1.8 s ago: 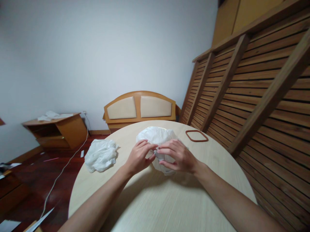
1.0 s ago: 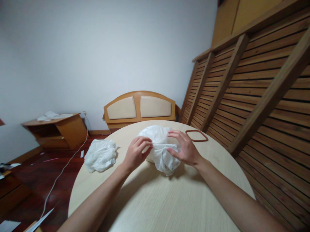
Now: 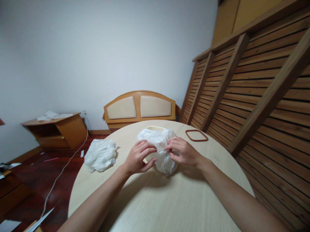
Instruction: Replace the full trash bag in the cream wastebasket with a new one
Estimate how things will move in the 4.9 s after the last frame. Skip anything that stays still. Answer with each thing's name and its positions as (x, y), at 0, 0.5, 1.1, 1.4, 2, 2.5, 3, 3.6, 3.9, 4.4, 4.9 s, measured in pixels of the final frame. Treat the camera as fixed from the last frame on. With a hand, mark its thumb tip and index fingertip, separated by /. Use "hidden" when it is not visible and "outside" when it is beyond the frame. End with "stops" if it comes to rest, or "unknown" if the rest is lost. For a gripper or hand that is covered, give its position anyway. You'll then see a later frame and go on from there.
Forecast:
full white plastic trash bag: (160, 149) (163, 145) (162, 146) (166, 146) (164, 147) (164, 147) (166, 150) (167, 154) stops
left hand: (155, 157)/(158, 153) (146, 144)/(150, 139) (147, 143)/(148, 142) (149, 144)/(149, 140) (151, 146)/(152, 143) (153, 148)/(154, 146) (151, 147)/(154, 145) (153, 147)/(157, 145) (153, 148)/(157, 147) stops
right hand: (170, 152)/(163, 151) (179, 140)/(174, 141) (169, 150)/(167, 149) (179, 138)/(173, 135) (165, 153)/(163, 135) (169, 144)/(165, 133) (171, 147)/(167, 142) (170, 155)/(165, 152) (169, 147)/(170, 142) (166, 145)/(165, 132) (167, 145)/(166, 145)

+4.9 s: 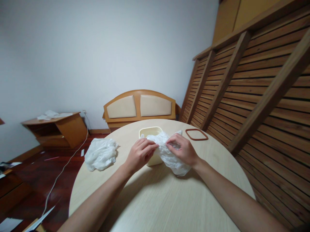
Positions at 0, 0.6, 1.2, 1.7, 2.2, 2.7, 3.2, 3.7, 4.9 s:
full white plastic trash bag: (170, 153) (170, 150) (169, 148) (169, 148) (171, 143) (175, 141) (175, 150) (177, 148) (171, 150)
left hand: (155, 149)/(159, 147) (155, 150)/(158, 143) (154, 148)/(158, 141) (154, 147)/(158, 142) (153, 146)/(156, 140) (161, 138)/(164, 129) (161, 140)/(161, 139) (161, 138)/(163, 137) (159, 137)/(160, 133)
right hand: (167, 144)/(167, 144) (161, 154)/(159, 145) (166, 150)/(162, 149) (167, 146)/(162, 145) (167, 133)/(160, 135) (171, 130)/(162, 131) (162, 142)/(163, 139) (163, 136)/(160, 135) (163, 130)/(161, 129)

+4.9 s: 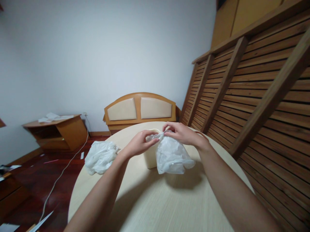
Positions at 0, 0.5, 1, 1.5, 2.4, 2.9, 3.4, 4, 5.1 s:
full white plastic trash bag: (171, 153) (171, 148) (169, 135) (171, 123) (196, 133) (185, 145) (171, 159) (172, 161) (175, 166)
small cream wastebasket: (152, 151) (153, 152) (153, 148) (152, 145) (149, 143) (148, 139) stops
left hand: (160, 140)/(160, 136) (154, 150)/(148, 127) (155, 149)/(147, 122) (153, 147)/(145, 123) (151, 142)/(141, 123) (147, 136)/(141, 124) (148, 126)/(148, 123) (168, 175)/(154, 147) (161, 178)/(160, 156)
right hand: (164, 134)/(161, 133) (168, 133)/(167, 132) (172, 123)/(170, 121) (181, 110)/(181, 107) (188, 111)/(188, 110) (181, 127)/(177, 127) (166, 135)/(161, 134) (183, 152)/(169, 138) (166, 181)/(160, 148)

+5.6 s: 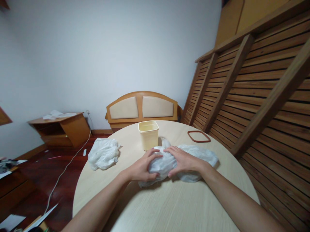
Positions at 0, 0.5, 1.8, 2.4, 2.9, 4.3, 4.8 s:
full white plastic trash bag: (175, 164) (176, 163) (155, 162) (153, 158) (147, 157) (151, 158) (145, 159)
left hand: (158, 178)/(164, 157) (155, 175)/(161, 154) (143, 172)/(147, 156) (156, 166)/(158, 143) (152, 163)/(152, 154) (158, 165)/(159, 163) (162, 170)/(163, 151)
right hand: (170, 179)/(161, 152) (171, 180)/(160, 147) (180, 155)/(167, 144) (178, 153)/(168, 143) (181, 152)/(170, 138) (162, 170)/(159, 152) (165, 164)/(161, 159)

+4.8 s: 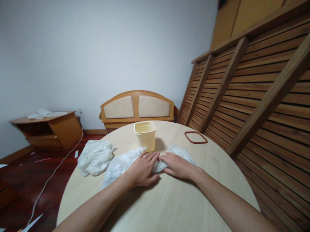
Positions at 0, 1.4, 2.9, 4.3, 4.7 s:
full white plastic trash bag: (141, 165) (132, 164) (127, 165) (128, 163) (129, 163)
left hand: (160, 177)/(161, 155) (149, 164)/(148, 165) (159, 163)/(165, 162) (155, 169)/(159, 149) (155, 164)/(157, 150)
right hand: (163, 170)/(158, 164) (167, 173)/(162, 148) (163, 160)/(162, 161) (159, 166)/(156, 168) (160, 163)/(155, 161)

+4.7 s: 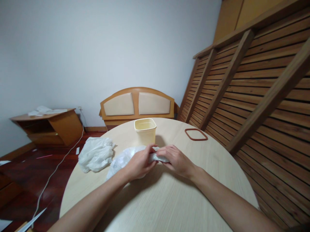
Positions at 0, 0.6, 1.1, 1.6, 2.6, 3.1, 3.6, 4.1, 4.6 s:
full white plastic trash bag: (129, 160) (131, 161) (133, 161) (132, 161) (132, 161) (133, 162) (134, 160) (136, 162) (138, 162)
left hand: (156, 161)/(158, 147) (157, 160)/(159, 153) (159, 155)/(157, 145) (158, 154)/(157, 145) (160, 159)/(154, 160) (156, 158)/(158, 152) (156, 161)/(158, 160) (153, 155)/(156, 152) (156, 153)/(159, 154)
right hand: (161, 160)/(156, 158) (163, 156)/(160, 155) (160, 157)/(158, 149) (160, 158)/(159, 154) (161, 153)/(160, 151) (159, 159)/(158, 156) (160, 158)/(158, 156) (163, 158)/(160, 153) (161, 153)/(158, 152)

